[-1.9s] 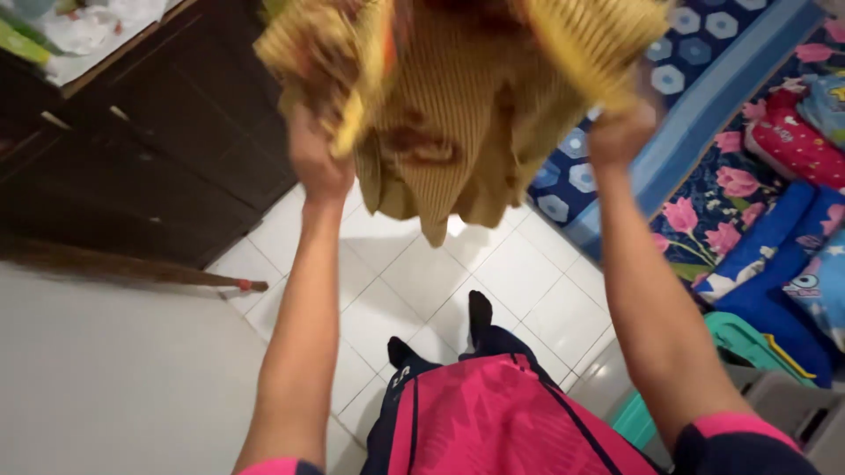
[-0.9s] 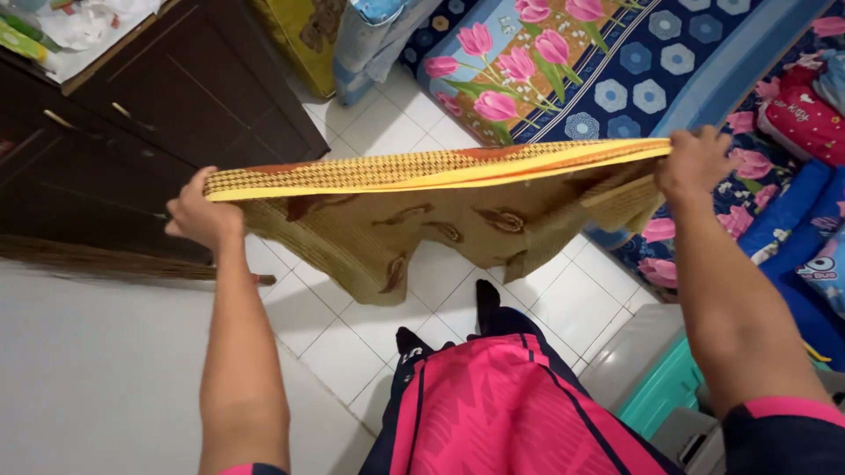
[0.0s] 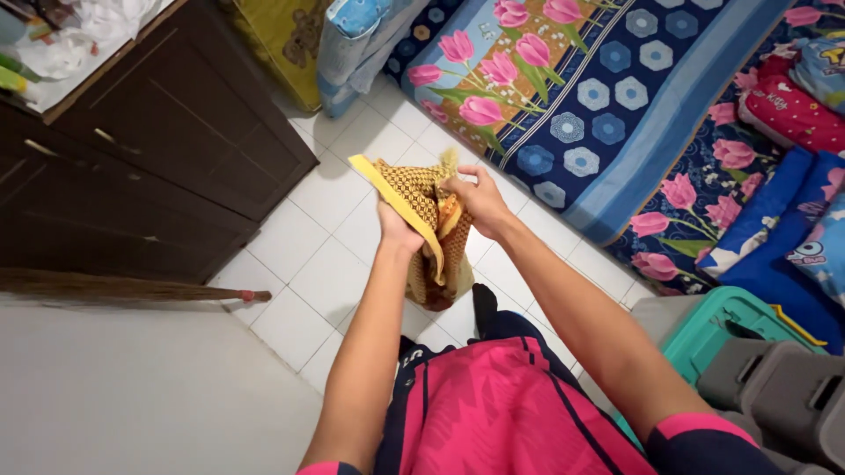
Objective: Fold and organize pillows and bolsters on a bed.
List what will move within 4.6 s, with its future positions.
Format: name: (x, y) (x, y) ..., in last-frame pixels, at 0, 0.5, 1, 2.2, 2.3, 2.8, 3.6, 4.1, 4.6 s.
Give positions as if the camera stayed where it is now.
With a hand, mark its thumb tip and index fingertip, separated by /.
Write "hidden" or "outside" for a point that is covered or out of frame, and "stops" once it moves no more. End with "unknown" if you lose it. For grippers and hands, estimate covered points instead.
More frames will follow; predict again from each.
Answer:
yellow-brown batik cloth: (429, 224) (433, 232) (432, 200) (449, 223) (448, 223) (453, 237) (467, 188) (508, 169) (518, 146)
left hand: (394, 173)/(425, 167) (388, 169)/(413, 171) (435, 183)/(437, 183) (436, 193)/(445, 195) (435, 190)/(446, 190) (454, 207)/(465, 208) (443, 196)/(445, 184) (467, 238)/(473, 200) (406, 150)/(414, 159)
right hand: (447, 179)/(452, 171) (485, 174)/(477, 165) (446, 208)/(431, 203) (471, 169)/(466, 173) (467, 175)/(464, 177) (455, 188)/(466, 155) (512, 108)/(497, 119) (610, 48)/(587, 42) (731, 36)/(697, 44)

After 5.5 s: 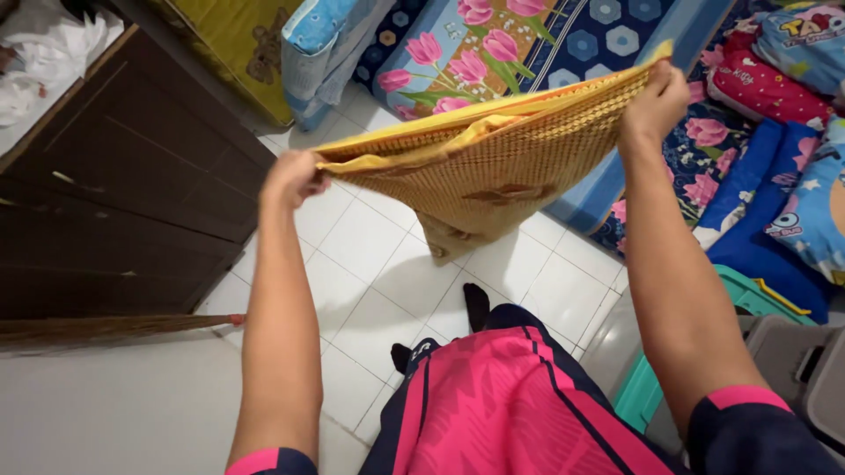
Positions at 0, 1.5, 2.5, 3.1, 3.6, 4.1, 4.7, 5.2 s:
yellow-brown batik cloth: (482, 165) (452, 180) (430, 196) (442, 182) (448, 169) (425, 162) (432, 118) (523, 44)
left hand: (319, 160)/(329, 162) (319, 186)/(338, 189) (326, 195)/(328, 174) (312, 174)/(318, 168) (333, 160)/(321, 136) (281, 149)/(284, 135) (258, 60)/(260, 55) outside
right hand: (670, 54)/(653, 65) (593, 111)/(556, 125) (527, 164)/(521, 165) (571, 118)/(564, 131) (585, 95)/(587, 99) (545, 143)/(552, 104) (602, 41)/(594, 41) (722, 24)/(702, 31)

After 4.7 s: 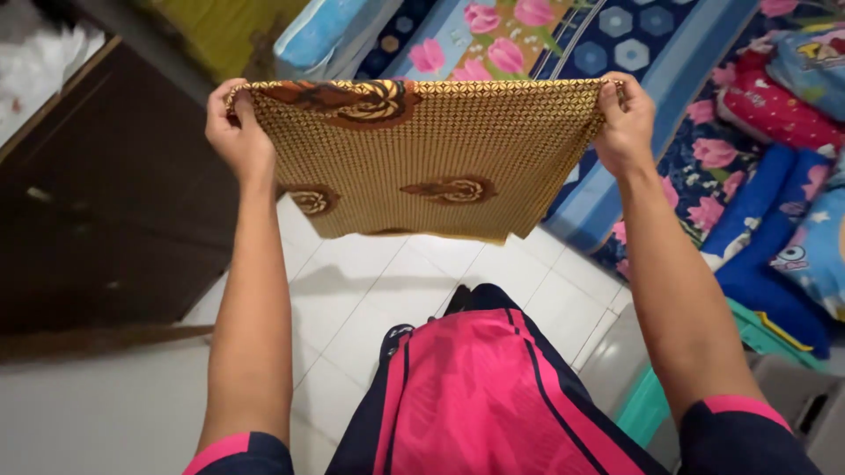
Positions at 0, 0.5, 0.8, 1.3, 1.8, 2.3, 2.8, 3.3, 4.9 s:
yellow-brown batik cloth: (422, 156) (529, 71) outside outside outside (749, 38) (766, 146) outside outside
left hand: (240, 89)/(242, 84) outside outside outside outside (687, 73)/(695, 42) (766, 91)/(772, 92) (831, 94)/(836, 113) outside
right hand: (607, 83)/(598, 82) (735, 65)/(714, 72) (774, 48)/(750, 65) outside outside (835, 2)/(832, 19) (833, 201)/outside outside outside

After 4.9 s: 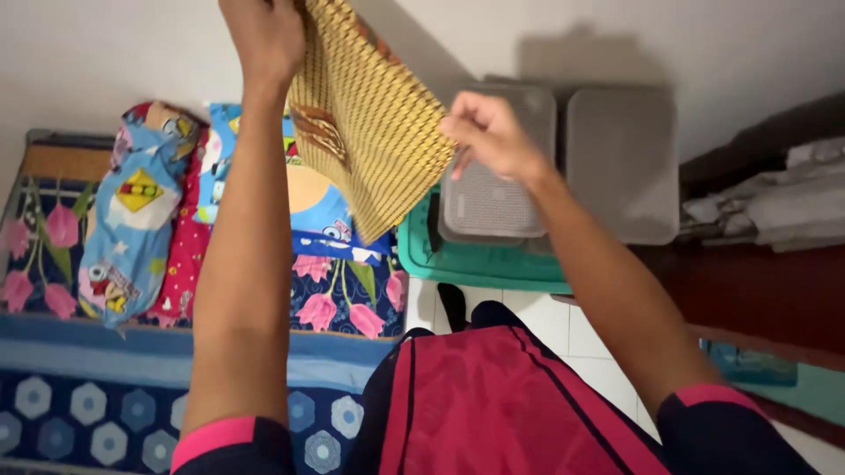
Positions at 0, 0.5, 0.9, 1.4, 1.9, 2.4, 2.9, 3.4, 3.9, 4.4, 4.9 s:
yellow-brown batik cloth: (367, 119) (586, 133) (563, 137) (561, 138) (568, 138) (573, 178) (573, 178) (573, 178) hidden hidden hidden
right hand: (442, 129)/(446, 139) (698, 171)/(688, 174) (600, 171)/(617, 143) (587, 144)/(605, 121) (592, 168)/(630, 143) (628, 300)/(645, 279) (839, 424)/(838, 415) outside outside outside outside

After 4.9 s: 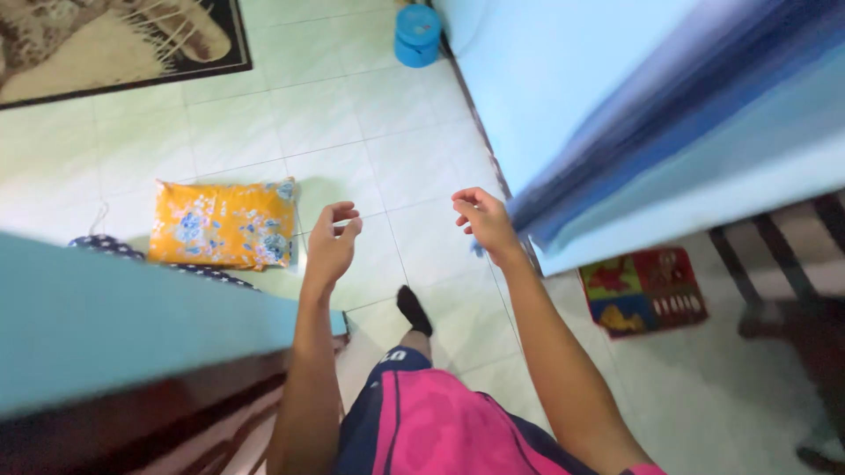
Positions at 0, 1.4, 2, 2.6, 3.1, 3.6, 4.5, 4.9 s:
orange floral pillow: (222, 224) (222, 224) (222, 224) (133, 270) outside outside outside outside
navy bolster with white stars: (152, 261) (152, 261) (152, 261) (32, 366) outside outside outside outside
left hand: (357, 222)/(351, 206) (144, 168)/(140, 173) (199, 275)/(184, 293) (92, 375)/(102, 372) outside outside outside outside
right hand: (457, 204)/(453, 200) (136, 108)/(139, 114) (208, 243)/(190, 242) (120, 276)/(130, 275) outside outside outside outside

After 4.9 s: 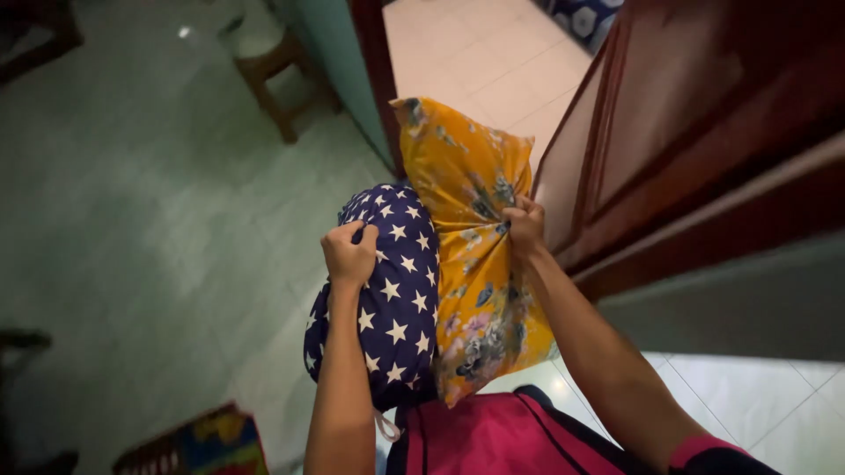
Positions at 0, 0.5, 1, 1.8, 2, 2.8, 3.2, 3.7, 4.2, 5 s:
orange floral pillow: (482, 251) (487, 244) (496, 234) (507, 139) (506, 89) outside outside outside outside outside
navy bolster with white stars: (379, 293) (388, 293) (399, 283) (404, 164) (408, 98) (494, 21) stops
left hand: (372, 223)/(363, 233) (381, 223)/(374, 227) (392, 215)/(385, 227) (405, 65)/(399, 80) outside outside outside outside outside outside
right hand: (505, 211)/(523, 216) (511, 212)/(530, 217) (517, 210)/(537, 214) (526, 113)/(543, 116) (532, 54)/(546, 56) outside outside outside outside/(682, 1) outside

